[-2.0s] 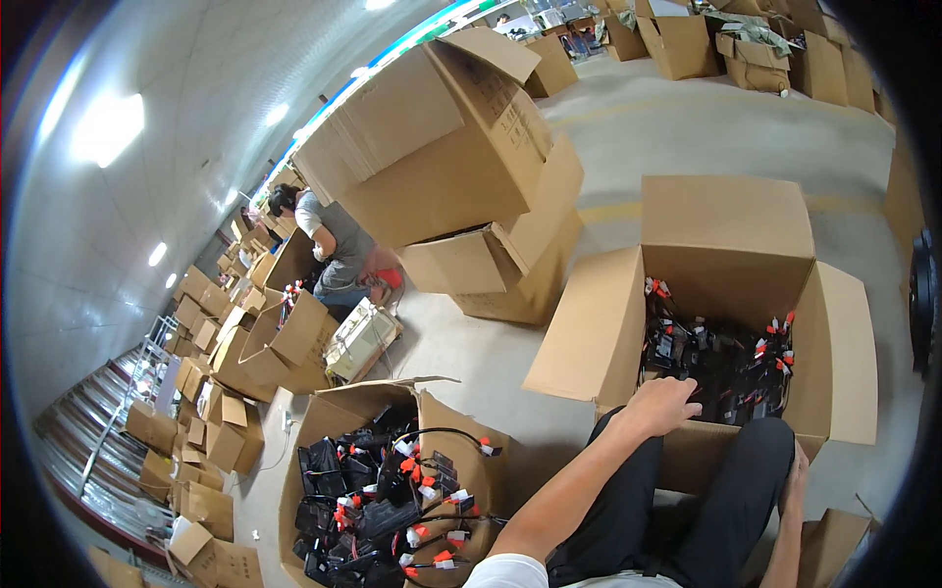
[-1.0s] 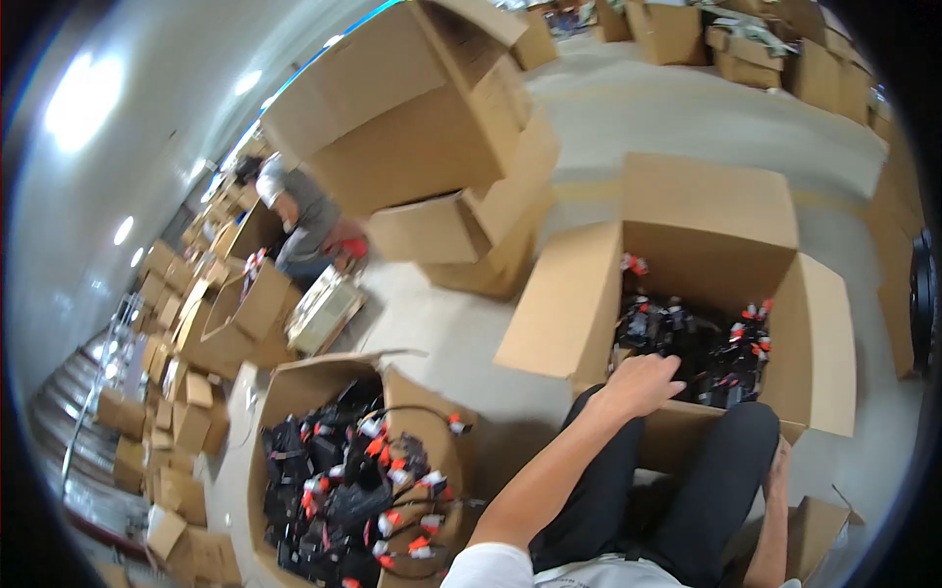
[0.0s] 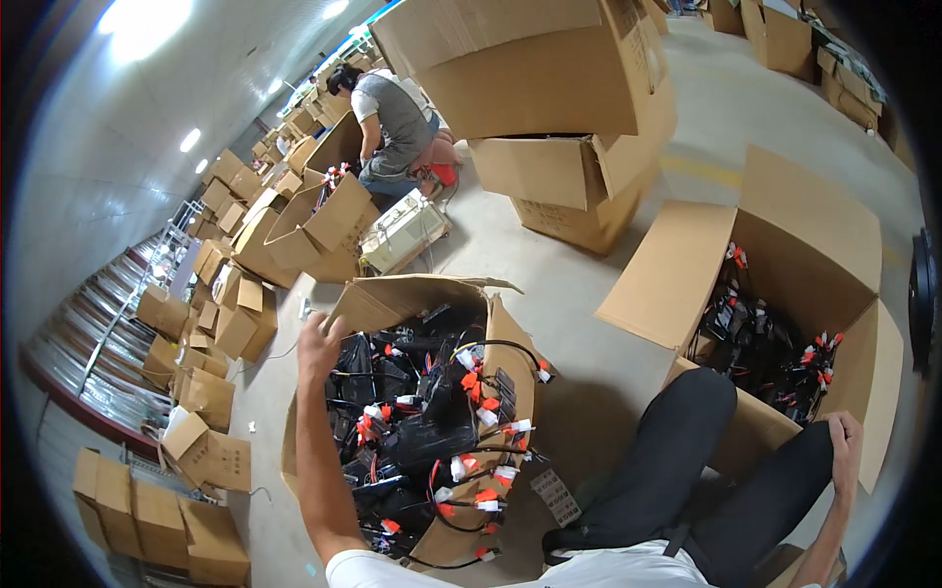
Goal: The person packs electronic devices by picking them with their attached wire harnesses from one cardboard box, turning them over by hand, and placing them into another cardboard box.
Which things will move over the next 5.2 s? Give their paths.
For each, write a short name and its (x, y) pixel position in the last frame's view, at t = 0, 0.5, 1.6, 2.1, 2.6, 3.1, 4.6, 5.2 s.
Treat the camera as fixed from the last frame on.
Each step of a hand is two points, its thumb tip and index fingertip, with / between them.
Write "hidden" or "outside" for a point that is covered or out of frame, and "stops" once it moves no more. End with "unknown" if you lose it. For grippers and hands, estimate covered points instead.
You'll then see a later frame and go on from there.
black display unit with wire harness: (347, 373) (344, 371) (307, 362) (169, 270) (746, 336) (794, 345) (672, 435) (687, 452)
left hand: (339, 324)/(328, 318) (346, 353)/(321, 345) (322, 368)/(311, 365) (230, 269)/(186, 270) (751, 388)/(760, 356) (798, 411)/(816, 379) (603, 379)/(631, 383) (658, 425)/(675, 416)
right hand: (835, 415)/(828, 427) (828, 405)/(822, 415) (827, 412)/(820, 418) (806, 420)/(806, 411) (850, 353)/(799, 319) (833, 362)/(820, 330) (725, 481)/(712, 481) (715, 513)/(704, 506)

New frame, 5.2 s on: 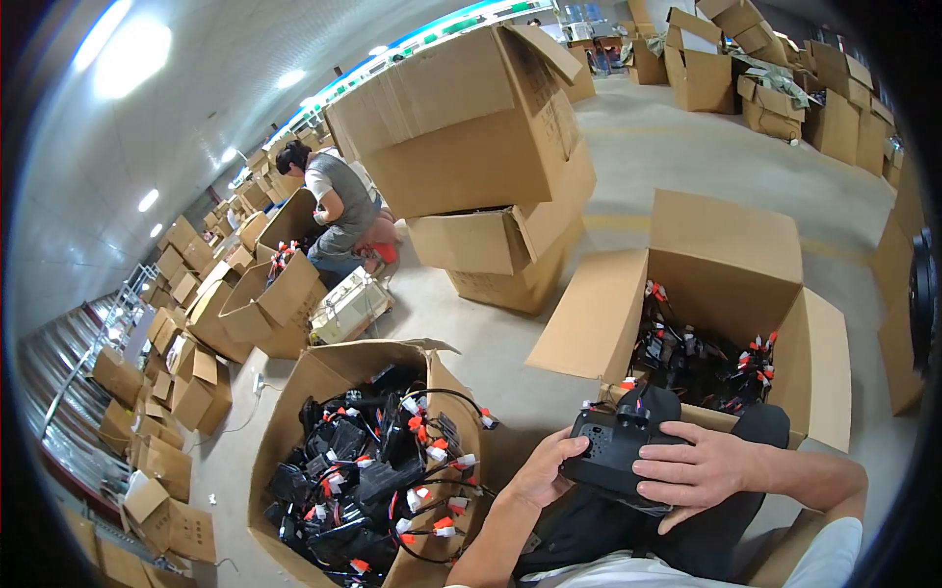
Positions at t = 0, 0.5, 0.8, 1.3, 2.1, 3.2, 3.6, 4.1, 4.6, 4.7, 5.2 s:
black display unit with wire harness: (621, 456) (658, 441) (681, 454) (674, 460) (674, 480) (679, 486) (681, 489) (683, 485) (677, 496) (675, 490) (712, 283)
left hand: (587, 436)/(605, 429) (605, 444)/(592, 388) (671, 472)/(650, 407) (665, 461)/(649, 416) (646, 458)/(645, 455) (655, 462)/(653, 455) (657, 464)/(657, 458) (658, 462)/(661, 459) (647, 481)/(656, 470) (649, 482)/(656, 469) (723, 321)/(695, 285)
right hand: (660, 499)/(643, 491) (688, 462)/(701, 403) (736, 419)/(707, 414) (726, 431)/(702, 429) (720, 451)/(710, 437) (726, 454)/(716, 443) unknown

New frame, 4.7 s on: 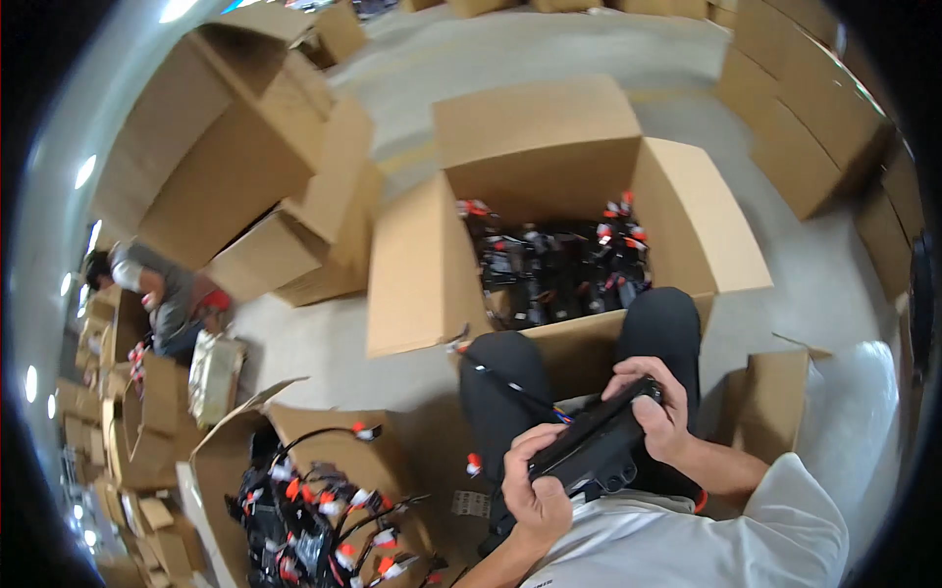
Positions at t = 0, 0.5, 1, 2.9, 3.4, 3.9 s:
black display unit with wire harness: (593, 441) (543, 184) (489, 248) (508, 291) stops
left hand: (547, 472)/(556, 436) (551, 251)/(494, 211) (493, 255)/(474, 261) (536, 294)/(545, 299) (498, 387)/(488, 365) (531, 514)/(529, 515)
right hand: (636, 400)/(623, 368) (632, 121)/(579, 100) (574, 249)/(572, 251) (641, 289)/(627, 309) unknown

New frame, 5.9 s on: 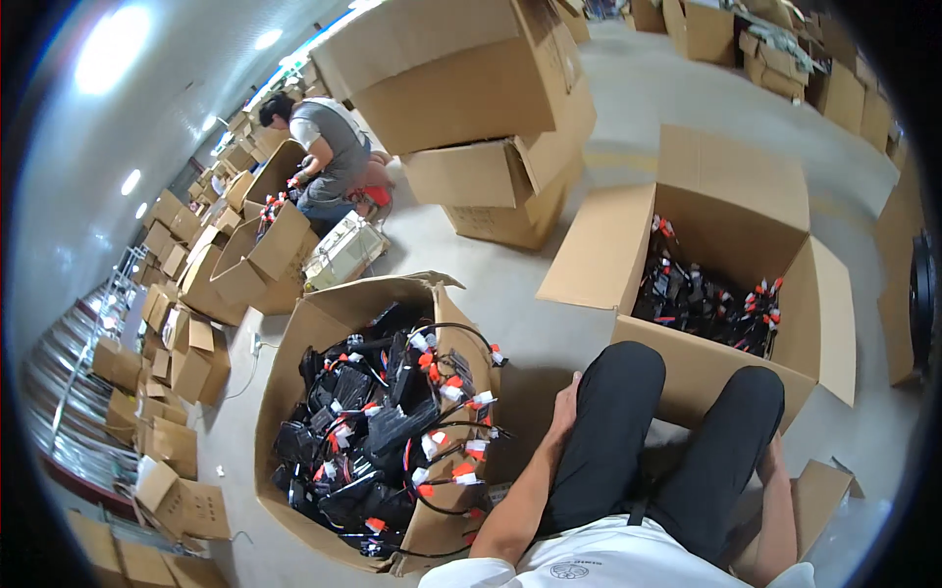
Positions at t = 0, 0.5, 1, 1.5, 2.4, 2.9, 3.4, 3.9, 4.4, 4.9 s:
black display unit with wire harness: hidden hidden hidden hidden (332, 361) (291, 336) (222, 219) (646, 208) (642, 308) (657, 315)
left hand: (579, 373)/(593, 383) (595, 350)/(613, 364) (609, 415)/(591, 394) (443, 421)/(451, 412) (340, 357)/(325, 355) (289, 328)/(279, 339) (167, 244)/(178, 236) (597, 202)/(574, 190) (623, 308)/(603, 298) (613, 309)/(608, 302)
right hand: (765, 419)/(752, 416) (803, 407)/(792, 403) (775, 354)/(764, 355) (778, 382)/(771, 388) (787, 402)/(781, 415) (779, 397)/(776, 401) (770, 365)/(775, 377) (768, 297)/(737, 290) (703, 330)/(700, 306) (703, 329)/(694, 319)

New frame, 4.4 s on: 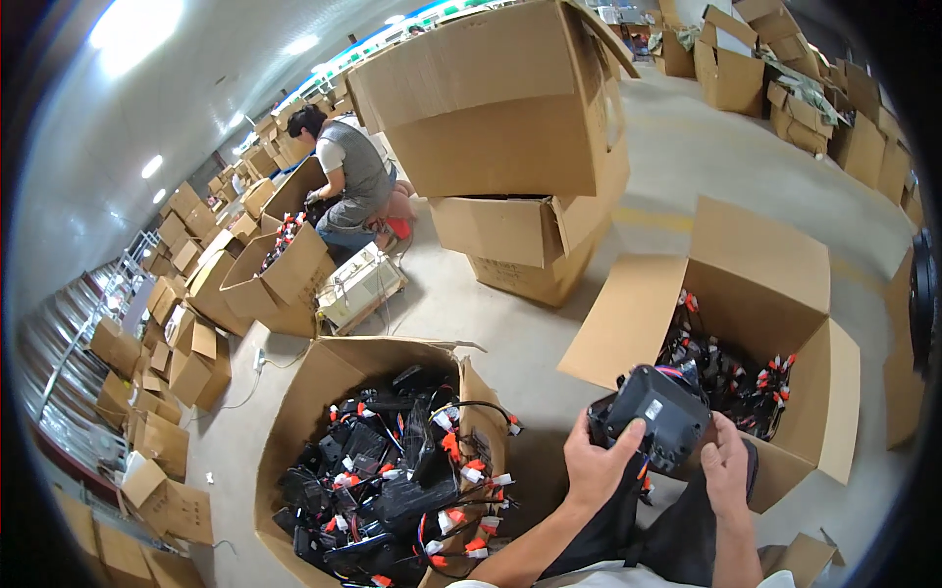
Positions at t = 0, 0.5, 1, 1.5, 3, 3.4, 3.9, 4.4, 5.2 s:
black display unit with wire harness: (655, 417) (666, 419) (674, 426) (677, 424) (678, 484) (698, 456) (703, 496) (704, 512) (739, 485)
left hand: (638, 421)/(619, 405) (627, 416)/(620, 400) (618, 412)/(627, 407) (631, 415)/(623, 403) (667, 436)/(675, 445) (637, 442)/(658, 443) (677, 478)/(675, 474) (689, 516)/(676, 486) (703, 522)/(690, 493)
right hand: (708, 443)/(707, 412) (707, 435)/(698, 420) (721, 437)/(710, 428) (726, 446)/(723, 425) (716, 457)/(716, 438) (740, 448)/(745, 428) (742, 476)/(742, 456) (753, 490)/(740, 470) (769, 451)/(780, 425)

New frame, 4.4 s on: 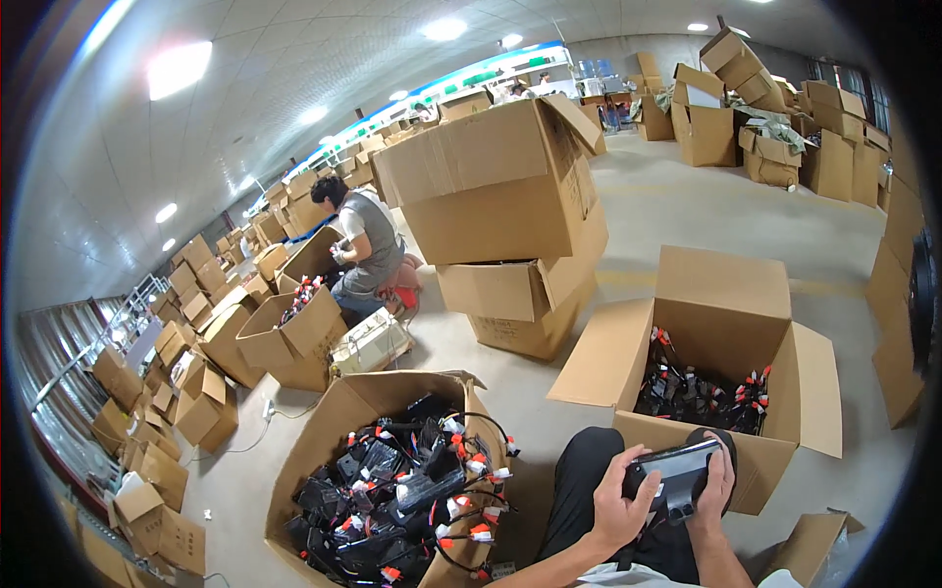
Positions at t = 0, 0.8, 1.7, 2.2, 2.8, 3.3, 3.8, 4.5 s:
black display unit with wire harness: (676, 475) (705, 451) (721, 333) (745, 373) (638, 450) (634, 461) (673, 477) hidden
left hand: (657, 471)/(641, 447) (679, 488)/(666, 472) (691, 351)/(701, 320) (655, 345)/(656, 313) (650, 348)/(648, 324) (654, 354)/(652, 329) (674, 361)/(670, 336) (630, 398)/(622, 388)
right hand: (721, 455)/(707, 443) (723, 415)/(731, 395) (757, 300)/(740, 320) (767, 346)/(759, 365) (653, 442)/(651, 455) (643, 462)/(651, 464) (651, 468)/(670, 476) (768, 470)/(755, 469)

